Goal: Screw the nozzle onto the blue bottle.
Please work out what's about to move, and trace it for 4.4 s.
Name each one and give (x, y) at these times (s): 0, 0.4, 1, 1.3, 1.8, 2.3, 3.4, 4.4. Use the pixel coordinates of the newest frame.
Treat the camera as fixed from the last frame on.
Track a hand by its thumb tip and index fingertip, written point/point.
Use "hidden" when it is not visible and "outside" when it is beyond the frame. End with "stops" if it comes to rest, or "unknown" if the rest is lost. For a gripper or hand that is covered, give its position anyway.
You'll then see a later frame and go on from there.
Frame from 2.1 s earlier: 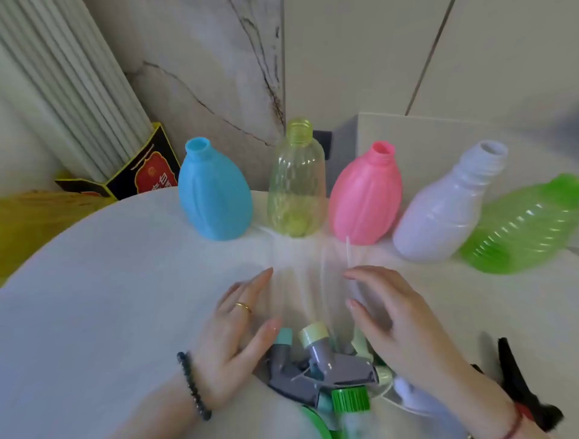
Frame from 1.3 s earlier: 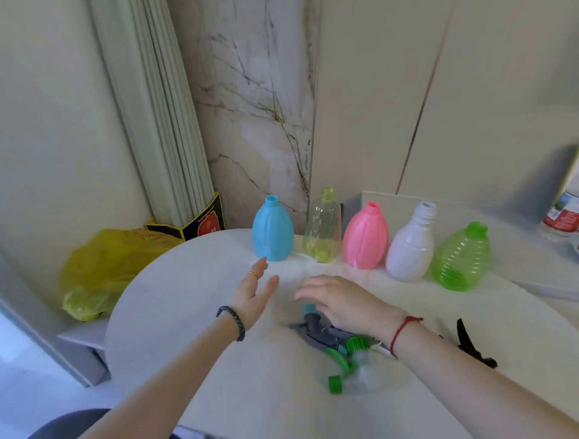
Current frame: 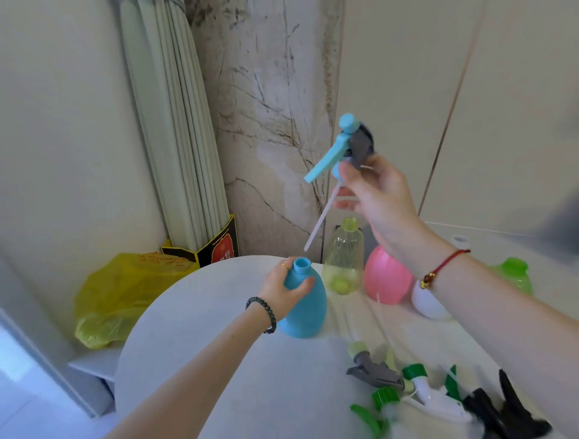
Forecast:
blue bottle: (304, 301) (308, 317) (305, 323) (305, 323) (304, 324) (304, 325) (309, 325) (304, 316)
grey and blue spray nozzle: (353, 145) (314, 235) (301, 259) (307, 255) (314, 260) (315, 264) (307, 261) (309, 257)
left hand: (312, 275)/(307, 263) (316, 288)/(315, 275) (320, 293)/(315, 274) (320, 291)/(316, 273) (320, 290)/(315, 274) (322, 295)/(314, 278) (321, 294)/(308, 271) (312, 349)/(288, 296)
right hand: (340, 163)/(344, 162) (305, 243)/(310, 241) (288, 273)/(303, 266) (296, 275)/(314, 267) (301, 278)/(310, 265) (299, 279)/(303, 267) (293, 279)/(297, 261) (288, 338)/(318, 286)

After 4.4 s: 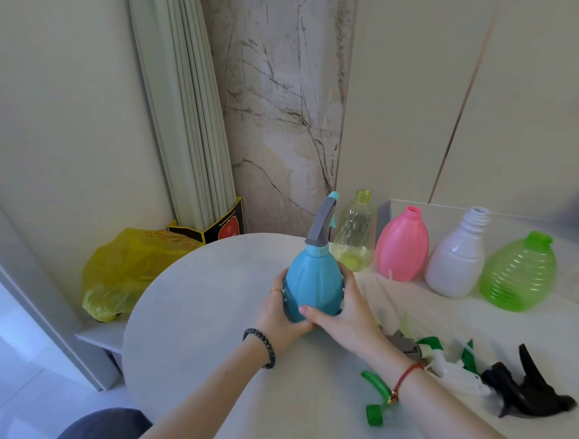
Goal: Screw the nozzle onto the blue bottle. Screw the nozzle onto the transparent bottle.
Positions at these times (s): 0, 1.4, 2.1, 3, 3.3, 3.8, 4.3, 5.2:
blue bottle: (314, 285) (295, 241) stops
transparent yellowish bottle: (355, 234) (355, 236) (334, 304) (327, 295) (324, 296) (327, 294) (327, 291) (332, 300)
grey and blue spray nozzle: (322, 220) (294, 179) stops
grey and pale green spray nozzle: (404, 346) (404, 346) (404, 346) (504, 102) (505, 82) (337, 214) (332, 213) (335, 220)
left hand: (322, 320)/(297, 268) (311, 260)/(273, 228) (342, 284)/(312, 248) (345, 285)/(310, 243) (344, 285)/(312, 244) (344, 285)/(309, 242) (345, 283)/(312, 242) (334, 231)/(333, 228)
right hand: (297, 306)/(329, 257) (356, 207)/(354, 195) (348, 255)/(340, 235) (427, 106)/(420, 120) (417, 111)/(414, 121) (340, 235)/(326, 219) (327, 234)/(315, 223) (335, 225)/(312, 233)

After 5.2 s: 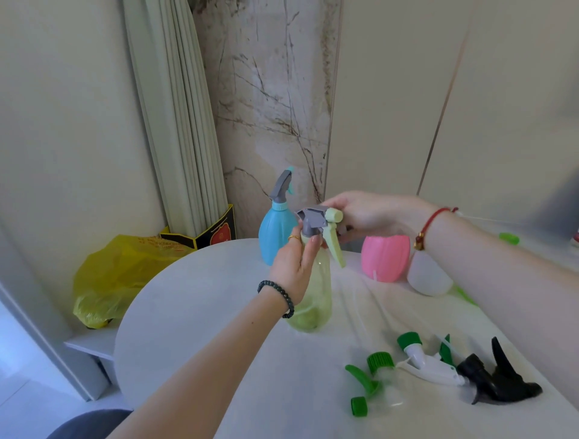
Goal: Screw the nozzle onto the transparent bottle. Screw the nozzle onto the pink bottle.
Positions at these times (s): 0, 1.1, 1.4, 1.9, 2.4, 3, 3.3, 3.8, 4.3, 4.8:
transparent yellowish bottle: (312, 291) (308, 291) (308, 296) (307, 291) (309, 293) (316, 299) (322, 290) (333, 241) (330, 232) (333, 237)
grey and pale green spray nozzle: (318, 222) (301, 220) (303, 222) (303, 224) (303, 225) (312, 223) (321, 215) (339, 188) (334, 181) (337, 182)
left hand: (319, 234)/(318, 231) (303, 218)/(309, 218) (300, 237)/(304, 232) (326, 286)/(307, 247) (328, 286)/(309, 249) (327, 290)/(298, 253) (317, 288)/(304, 267) (327, 253)/(310, 241) (327, 246)/(306, 233) (320, 266)/(306, 254)
right hand: (320, 228)/(299, 235) (296, 235)/(299, 231) (286, 241)/(311, 234) (297, 236)/(305, 237) (298, 234)/(296, 234) (298, 242)/(307, 236) (310, 301)/(320, 244) (317, 256)/(343, 223) (321, 255)/(342, 223) (391, 222)/(388, 213)

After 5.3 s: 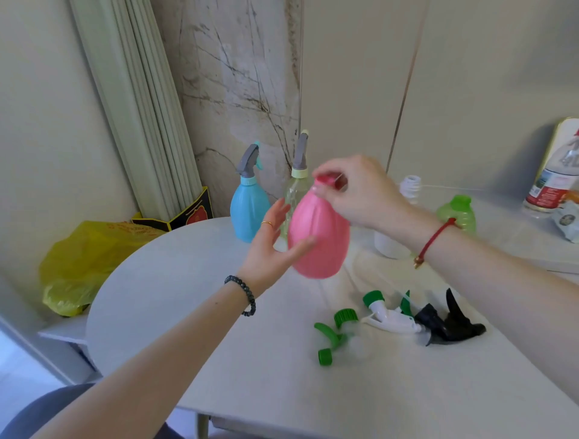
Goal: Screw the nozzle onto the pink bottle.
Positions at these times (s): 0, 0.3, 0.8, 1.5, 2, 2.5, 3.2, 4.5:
pink bottle: (318, 232) (302, 275) (308, 272) (315, 273) (317, 274) (315, 275) stops
black spray nozzle: (450, 324) (450, 324) (442, 327) (392, 133) (327, 211) (327, 224) (327, 217) (322, 210)
left hand: (315, 239)/(288, 199) (317, 271)/(296, 234) (322, 269)/(300, 232) (331, 272)/(307, 233) stops
right hand: (311, 183)/(308, 177) (307, 239)/(292, 215) (436, 352)/(411, 302) (371, 113)/(373, 140) (311, 221)/(316, 218) (305, 210)/(315, 219) (324, 214)/(299, 212) (304, 242)/(311, 224)

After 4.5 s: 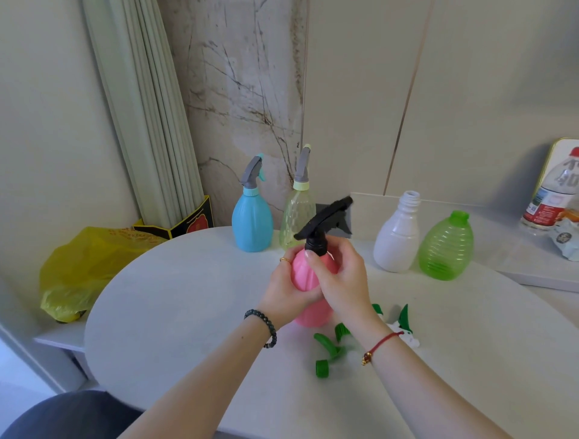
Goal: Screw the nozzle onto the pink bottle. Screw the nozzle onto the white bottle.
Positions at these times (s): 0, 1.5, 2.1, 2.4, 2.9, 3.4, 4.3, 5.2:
pink bottle: (312, 284) (313, 285) (315, 286) (319, 281) (355, 215) (355, 211) (342, 233) (342, 233)
white bottle: (398, 237) (398, 237) (398, 237) (398, 237) (398, 237) (398, 237) (398, 237) (306, 268)
black spray nozzle: (323, 223) (315, 221) (317, 221) (321, 223) (364, 175) (365, 169) (350, 186) (350, 186)
left hand: (331, 287)/(310, 245) (332, 284)/(308, 243) (332, 284)/(309, 246) (334, 296)/(306, 256) (356, 229)/(333, 214) (349, 231)/(335, 235) (345, 269)/(337, 254) (323, 277)/(300, 238)
right hand: (304, 253)/(312, 237) (311, 247)/(307, 236) (304, 251)/(306, 235) (301, 307)/(319, 245) (346, 225)/(350, 219) (335, 231)/(366, 199) (380, 208)/(385, 187) (289, 236)/(294, 204)

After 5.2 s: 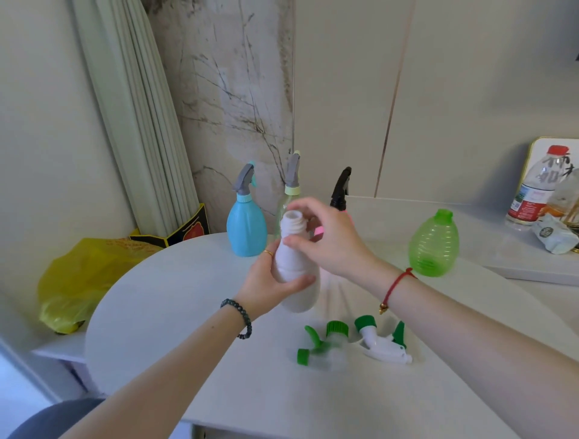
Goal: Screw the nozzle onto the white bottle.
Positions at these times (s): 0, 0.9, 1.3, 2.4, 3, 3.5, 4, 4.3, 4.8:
white bottle: (296, 267) (288, 273) (288, 273) (284, 271) stops
clear and green spray nozzle: (327, 347) (328, 363) (347, 165) (288, 207) (293, 208) (290, 208) (292, 212) (288, 216) (288, 216)
left hand: (314, 277)/(292, 240) (305, 286)/(282, 251) (305, 288)/(284, 253) (307, 288)/(286, 252) (304, 294)/(287, 253) (304, 293)/(286, 253) (305, 291)/(287, 253) (304, 290)/(285, 253) (309, 287)/(287, 253)
right hand: (280, 239)/(283, 208) (347, 350)/(319, 345) (335, 200)/(337, 178) (269, 229)/(288, 218) (270, 229)/(291, 218) (268, 231)/(290, 216) (272, 231)/(276, 220) (265, 231)/(274, 219) (273, 231)/(276, 224)

